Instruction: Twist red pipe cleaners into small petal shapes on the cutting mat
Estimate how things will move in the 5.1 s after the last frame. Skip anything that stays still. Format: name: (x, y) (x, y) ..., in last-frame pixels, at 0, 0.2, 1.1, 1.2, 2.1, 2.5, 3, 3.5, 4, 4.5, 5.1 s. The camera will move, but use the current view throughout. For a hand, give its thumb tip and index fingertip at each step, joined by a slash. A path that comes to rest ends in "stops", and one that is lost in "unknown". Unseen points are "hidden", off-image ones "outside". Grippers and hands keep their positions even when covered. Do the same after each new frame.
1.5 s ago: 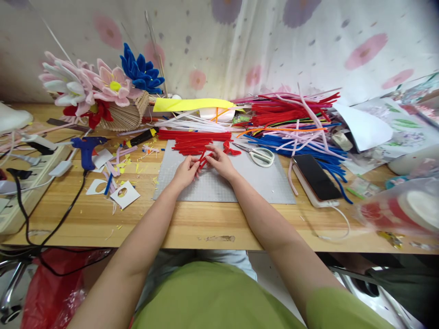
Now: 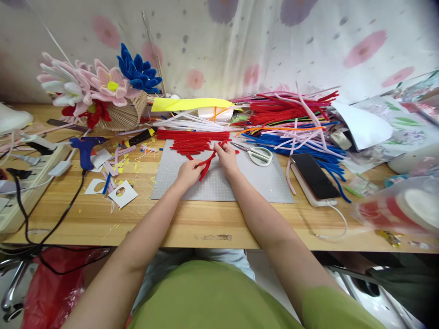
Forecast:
red pipe cleaner petal: (207, 164) (209, 165) (204, 158) (204, 159) (197, 162) (196, 164) (194, 163) (194, 163) (193, 162) stops
left hand: (205, 165)/(207, 170) (207, 168)/(208, 172) (201, 166)/(206, 155) (201, 164)/(206, 156) (198, 153)/(196, 157) (198, 154)/(195, 154) (195, 152)/(192, 155) stops
right hand: (215, 142)/(214, 150) (217, 140)/(216, 149) (202, 162)/(203, 153) (202, 163)/(202, 153) (203, 156)/(201, 154) (200, 161)/(196, 159) (198, 161)/(201, 159) (196, 168)/(196, 168) (197, 169)/(198, 170) (194, 166)/(198, 166) (195, 166)/(195, 168)

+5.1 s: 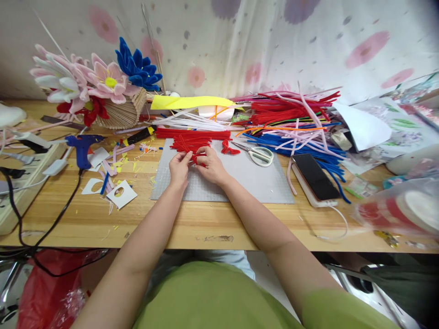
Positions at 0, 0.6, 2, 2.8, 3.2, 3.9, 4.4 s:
red pipe cleaner petal: (194, 158) (193, 162) (195, 159) (200, 161) (196, 158) (207, 159) (205, 163)
left hand: (194, 150)/(189, 155) (190, 148)/(186, 151) (198, 155)/(191, 149) (203, 155)/(203, 157) (197, 151)/(198, 154) (210, 168)/(211, 167) (207, 160)/(212, 164)
right hand: (196, 166)/(195, 168) (197, 161)/(197, 166) (198, 160)/(199, 164) (197, 161)/(200, 169) (202, 152)/(200, 156) (206, 149)/(214, 157) (205, 153)/(210, 160)

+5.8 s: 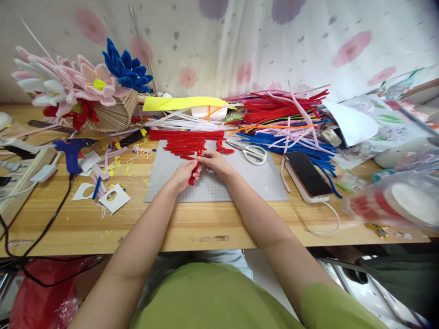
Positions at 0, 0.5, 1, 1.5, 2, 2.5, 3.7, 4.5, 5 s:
red pipe cleaner petal: (196, 165) (203, 157) (197, 166) (193, 164) (192, 168) (196, 160) (193, 163) (190, 166) (190, 168)
left hand: (200, 159)/(200, 166) (203, 157)/(206, 163) (200, 159)/(201, 160) (194, 159)/(195, 161) (195, 162)/(196, 161) (196, 162)/(196, 164) (196, 161)/(196, 163) (191, 154)/(185, 158) (192, 154)/(188, 157)
right hand: (196, 158)/(202, 161) (199, 148)/(208, 154) (196, 152)/(204, 157) (195, 158)/(194, 158) (194, 159)/(200, 160) (195, 157)/(199, 159) (195, 156)/(199, 158) (188, 164)/(188, 162) (188, 166)/(192, 168)

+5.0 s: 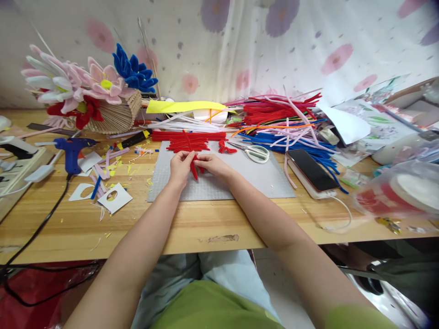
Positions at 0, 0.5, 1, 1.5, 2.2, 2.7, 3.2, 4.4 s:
red pipe cleaner petal: (194, 165) (197, 157) (207, 158) (202, 159) (195, 159) (195, 156) (197, 162) (196, 162)
left hand: (196, 150)/(193, 155) (182, 145)/(179, 143) (203, 158)/(201, 158) (207, 162)/(204, 165) (196, 155)/(192, 159) (196, 150)/(195, 151) (199, 153)/(196, 156) (196, 153)/(192, 158)
right hand: (193, 163)/(196, 166) (195, 157)/(198, 164) (204, 148)/(207, 155) (198, 150)/(199, 156) (193, 158)/(195, 165) (194, 155)/(199, 161) (196, 158)/(200, 164) (194, 157)/(195, 163)

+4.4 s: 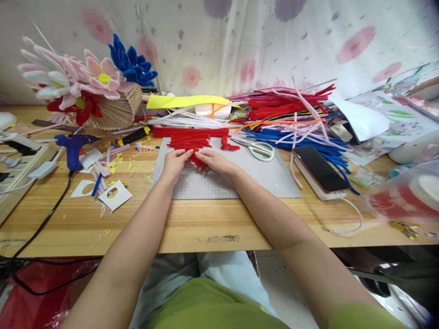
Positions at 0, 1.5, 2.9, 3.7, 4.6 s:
left hand: (196, 150)/(193, 155) (196, 149)/(192, 147) (197, 149)/(200, 152) (209, 161)/(209, 164) (204, 157)/(206, 159)

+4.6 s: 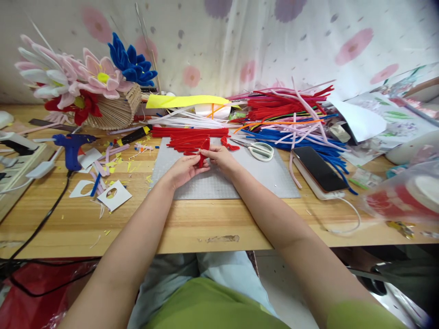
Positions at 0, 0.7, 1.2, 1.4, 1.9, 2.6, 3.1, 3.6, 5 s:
left hand: (204, 157)/(206, 159) (202, 159)/(200, 162) (201, 157)/(203, 159) (201, 158)/(203, 157) (205, 163)/(197, 154) (197, 152)/(194, 156) (200, 155)/(200, 157) (200, 156)/(198, 158) (200, 155)/(205, 157)
right hand: (199, 151)/(201, 156) (208, 141)/(205, 146) (195, 153)/(200, 159) (196, 152)/(202, 158) (201, 151)/(205, 156) (196, 151)/(207, 156) (197, 150)/(206, 155) (198, 152)/(210, 156) (199, 149)/(203, 154)

